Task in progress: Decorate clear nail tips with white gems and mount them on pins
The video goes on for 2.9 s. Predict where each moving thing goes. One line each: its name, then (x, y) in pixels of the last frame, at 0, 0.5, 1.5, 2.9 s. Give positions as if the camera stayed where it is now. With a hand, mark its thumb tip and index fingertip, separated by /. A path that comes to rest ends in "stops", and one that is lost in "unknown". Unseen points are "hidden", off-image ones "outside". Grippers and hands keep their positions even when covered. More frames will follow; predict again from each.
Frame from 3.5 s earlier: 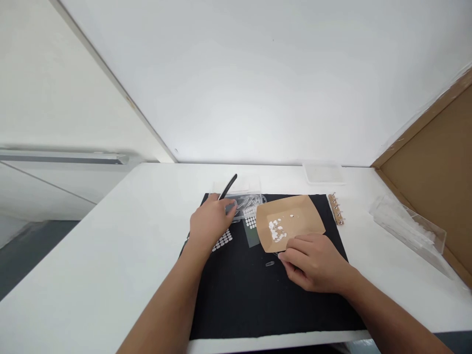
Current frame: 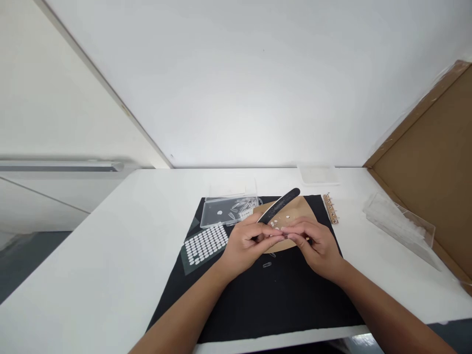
black nail file: (275, 208) (274, 208) (281, 214) (259, 199)
wooden pin stand with nail tips: (330, 208) (330, 208) (330, 208) (334, 220)
clear nail tip: (284, 234) (283, 233) (287, 240) (273, 220)
left hand: (281, 236)/(280, 236) (279, 235)/(280, 233) (283, 243)/(284, 243) (270, 224)/(273, 219)
right hand: (290, 235)/(279, 233) (288, 236)/(281, 232) (286, 240)/(288, 236) (346, 230)/(347, 232)

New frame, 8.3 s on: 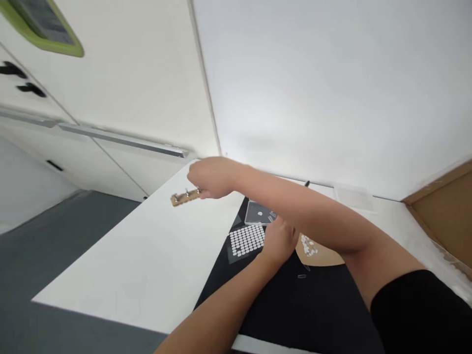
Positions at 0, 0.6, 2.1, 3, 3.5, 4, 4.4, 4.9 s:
black nail file: (302, 190) (297, 199) (317, 217) (324, 223) (325, 225) (324, 224) (324, 224) (342, 249)
wooden stand with metal pins: (189, 196) (363, 292) stops
clear nail tip: hidden hidden (312, 228) (335, 236) (339, 239) (336, 237) (341, 237) (345, 237)
left hand: (297, 222)/(297, 225) (303, 219)/(302, 218) (311, 234)/(314, 233) (319, 240)/(321, 237) (321, 242)/(325, 236) (320, 242)/(323, 236) (320, 241)/(324, 236) (333, 263)/(337, 260)
right hand: (205, 192)/(209, 186) (371, 298)/(371, 292) (317, 233)/(316, 237) (338, 240)/(333, 238) (339, 241)/(340, 242) (340, 238)/(333, 241) (347, 236)/(343, 241) (346, 234)/(347, 242)

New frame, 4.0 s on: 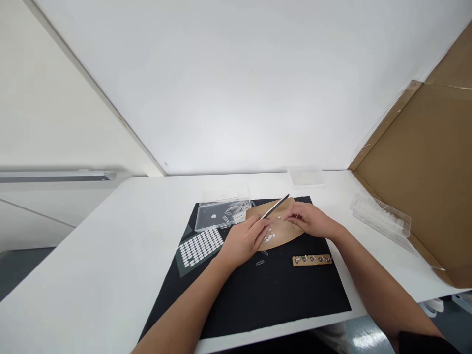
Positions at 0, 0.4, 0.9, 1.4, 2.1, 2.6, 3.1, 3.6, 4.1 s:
black nail file: (270, 210) (269, 211) (285, 228) (291, 250) (286, 234) (273, 215) (280, 218) (278, 214) (268, 212)
clear nail tip: (285, 218) (288, 218) (293, 216) (293, 215) (292, 215) (296, 209) (288, 213) (284, 223) (281, 232)
clear nail tip: hidden hidden hidden (288, 257) (281, 253) (277, 252) stops
left hand: (267, 228)/(271, 222) (267, 228)/(271, 221) (277, 244)/(282, 240) (284, 261)/(288, 262) (280, 250)/(284, 247) (268, 227)/(272, 207) (274, 233)/(283, 216) (274, 234)/(282, 222) (273, 235)/(280, 232)
right hand: (287, 219)/(283, 223) (292, 215)/(290, 220) (293, 214)/(296, 220) (292, 213)/(297, 217) (293, 213)/(298, 216) (296, 209)/(299, 214) (290, 213)/(296, 220) (284, 224)/(291, 227) (279, 240)/(284, 237)

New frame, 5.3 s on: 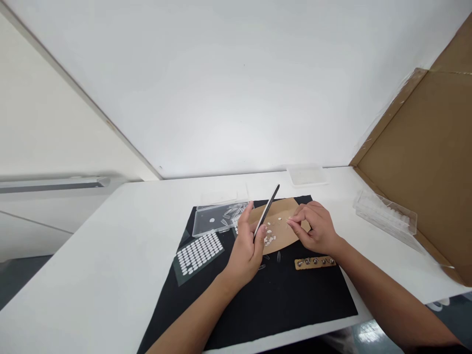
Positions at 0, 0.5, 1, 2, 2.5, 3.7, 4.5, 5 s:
black nail file: (265, 211) (277, 218) (277, 219) (279, 218) (278, 219) (274, 218) stops
clear nail tip: (287, 220) (291, 218) (288, 212) (286, 212) (284, 215) (280, 214) (280, 213) (280, 210)
left hand: (263, 229)/(256, 204) (271, 233)/(279, 215) (274, 232)/(281, 215) (274, 232)/(282, 216) (275, 233)/(282, 217) (271, 231)/(279, 216) stops
right hand: (289, 222)/(295, 226) (294, 218)/(297, 224) (291, 214)/(292, 218) (289, 215)/(293, 220) (287, 217)/(292, 223) (283, 216)/(287, 224) stops

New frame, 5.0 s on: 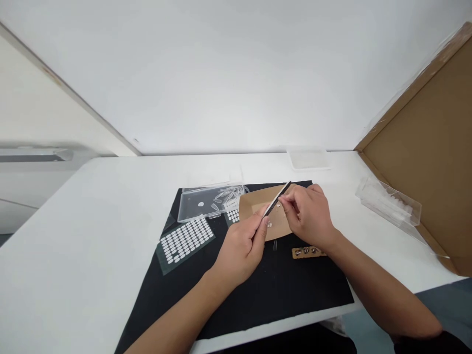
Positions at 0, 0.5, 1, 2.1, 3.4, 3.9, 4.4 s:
black nail file: (272, 205) (279, 208) (268, 198) (267, 194) (265, 195) (279, 205) (285, 204)
clear nail tip: (279, 199) (282, 208) (282, 209) (275, 225) (278, 219) (276, 216) (279, 214)
left hand: (267, 221)/(277, 207) (269, 226)/(279, 209) (259, 220)/(263, 197) (266, 227)/(275, 223) (262, 221)/(259, 193) (268, 227)/(275, 210) (269, 226)/(279, 208)
right hand: (280, 203)/(287, 214) (282, 209)/(291, 219) (284, 208)/(286, 214) (275, 229)/(280, 232) (280, 219)/(285, 225) (280, 215)/(284, 222) (285, 211)/(290, 221)

